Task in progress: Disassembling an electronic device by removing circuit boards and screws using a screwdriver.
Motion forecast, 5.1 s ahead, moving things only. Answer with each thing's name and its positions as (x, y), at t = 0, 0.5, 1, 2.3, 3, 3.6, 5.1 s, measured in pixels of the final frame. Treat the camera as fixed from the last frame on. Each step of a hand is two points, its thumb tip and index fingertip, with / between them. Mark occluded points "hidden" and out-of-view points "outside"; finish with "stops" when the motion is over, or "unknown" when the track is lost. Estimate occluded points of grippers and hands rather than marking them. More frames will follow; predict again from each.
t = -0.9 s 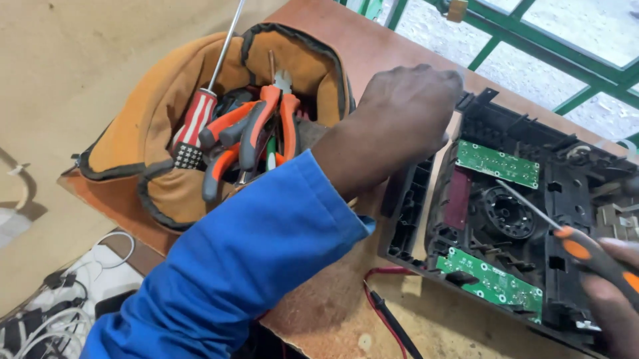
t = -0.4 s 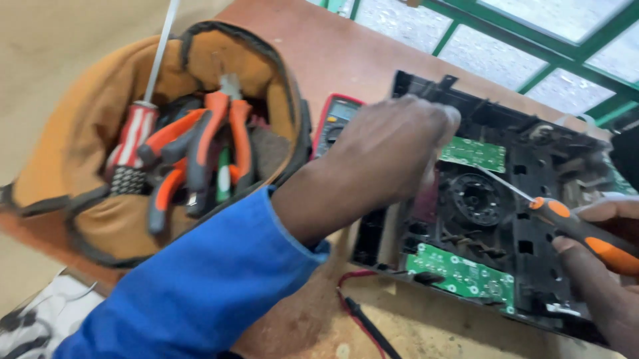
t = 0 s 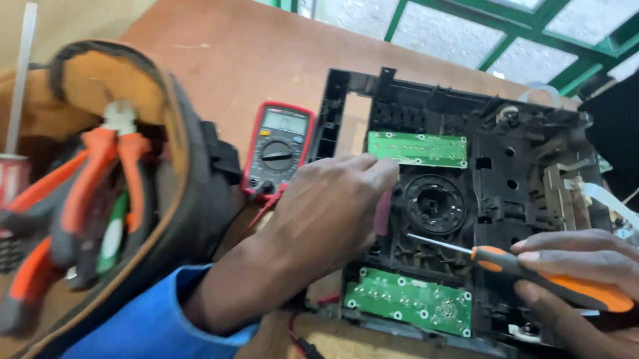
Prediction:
orange and grey screwdriver: (504, 262) (461, 260) (497, 244) (516, 245) (523, 246) (583, 239) hidden
small silver screw: hidden hidden hidden (411, 224) (408, 219) (456, 207) hidden
left hand: (377, 198)/(380, 195) (374, 200)/(384, 200) (369, 233)/(401, 212) (407, 228)/(391, 230) (399, 241)/(392, 217) (449, 313)/(432, 277) (444, 294)/(420, 276)
right hand: (521, 286)/(524, 254) (481, 274)/(478, 250) (528, 266)/(534, 233) (548, 256)/(558, 226) (543, 259)/(565, 227) (622, 242)/(633, 225) unknown

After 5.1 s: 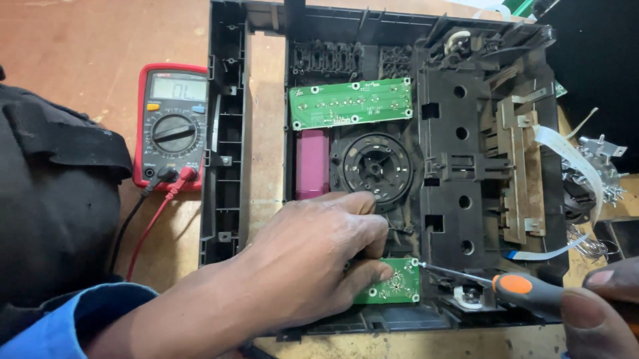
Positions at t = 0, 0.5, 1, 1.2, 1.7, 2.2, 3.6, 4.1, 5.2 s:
orange and grey screwdriver: hidden hidden (510, 285) (503, 284) (488, 302) (499, 299) (495, 290) (499, 302) (501, 288)
left hand: (386, 274)/(360, 260) (390, 275)/(363, 259) (394, 278)/(367, 262) (392, 281)/(362, 266) (388, 283)/(367, 271) (391, 287)/(366, 273) (391, 288)/(365, 270) (391, 287)/(356, 275) (391, 287)/(351, 283)

